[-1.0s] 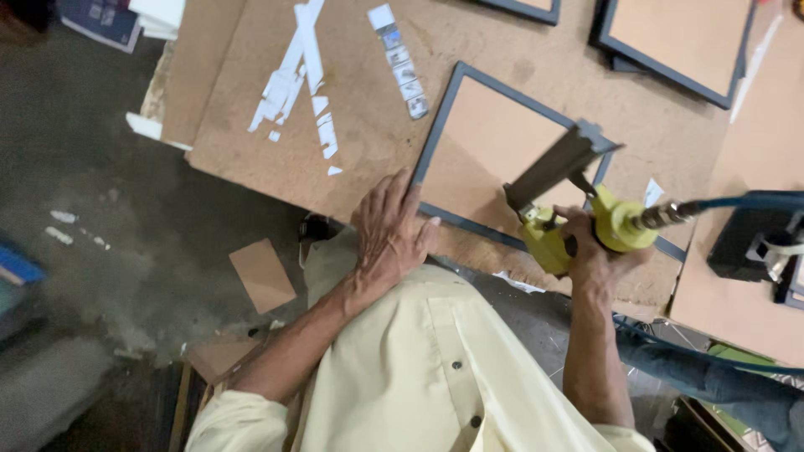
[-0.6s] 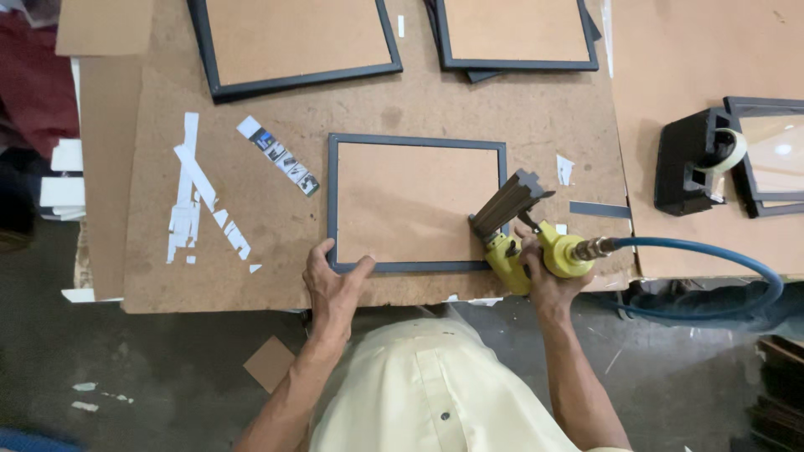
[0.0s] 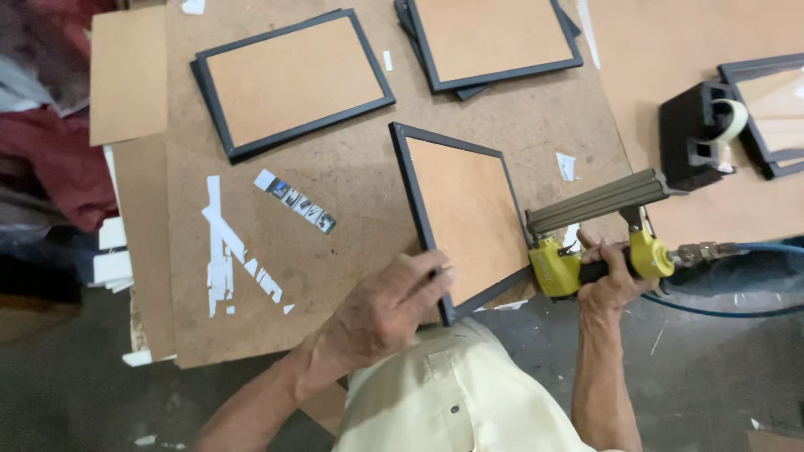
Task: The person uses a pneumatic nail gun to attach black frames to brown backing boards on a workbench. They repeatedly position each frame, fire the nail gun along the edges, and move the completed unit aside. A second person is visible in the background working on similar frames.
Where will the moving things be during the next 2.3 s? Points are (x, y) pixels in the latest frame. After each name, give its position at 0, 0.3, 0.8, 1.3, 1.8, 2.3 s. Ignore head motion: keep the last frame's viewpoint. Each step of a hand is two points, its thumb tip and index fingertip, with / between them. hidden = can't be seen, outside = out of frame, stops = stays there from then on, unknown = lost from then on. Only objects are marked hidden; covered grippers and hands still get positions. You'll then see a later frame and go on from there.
black-framed certificate with brown backing: (462, 221) (495, 191) (343, 89) (251, 81) (336, 35) (336, 35)
yellow pneumatic nail gun: (597, 249) (595, 260) (569, 257) (544, 240) (515, 209) (569, 227)
left hand: (443, 305)/(447, 273) (520, 225)/(509, 214) (252, 42)/(247, 43) (214, 114)/(207, 108) (397, 154)/(384, 110) (530, 228)/(520, 186)
right hand: (606, 241)/(617, 245) (603, 256)/(613, 259) (572, 250)/(585, 251) (542, 240)/(550, 238) (500, 242)/(527, 218) (588, 248)/(612, 235)

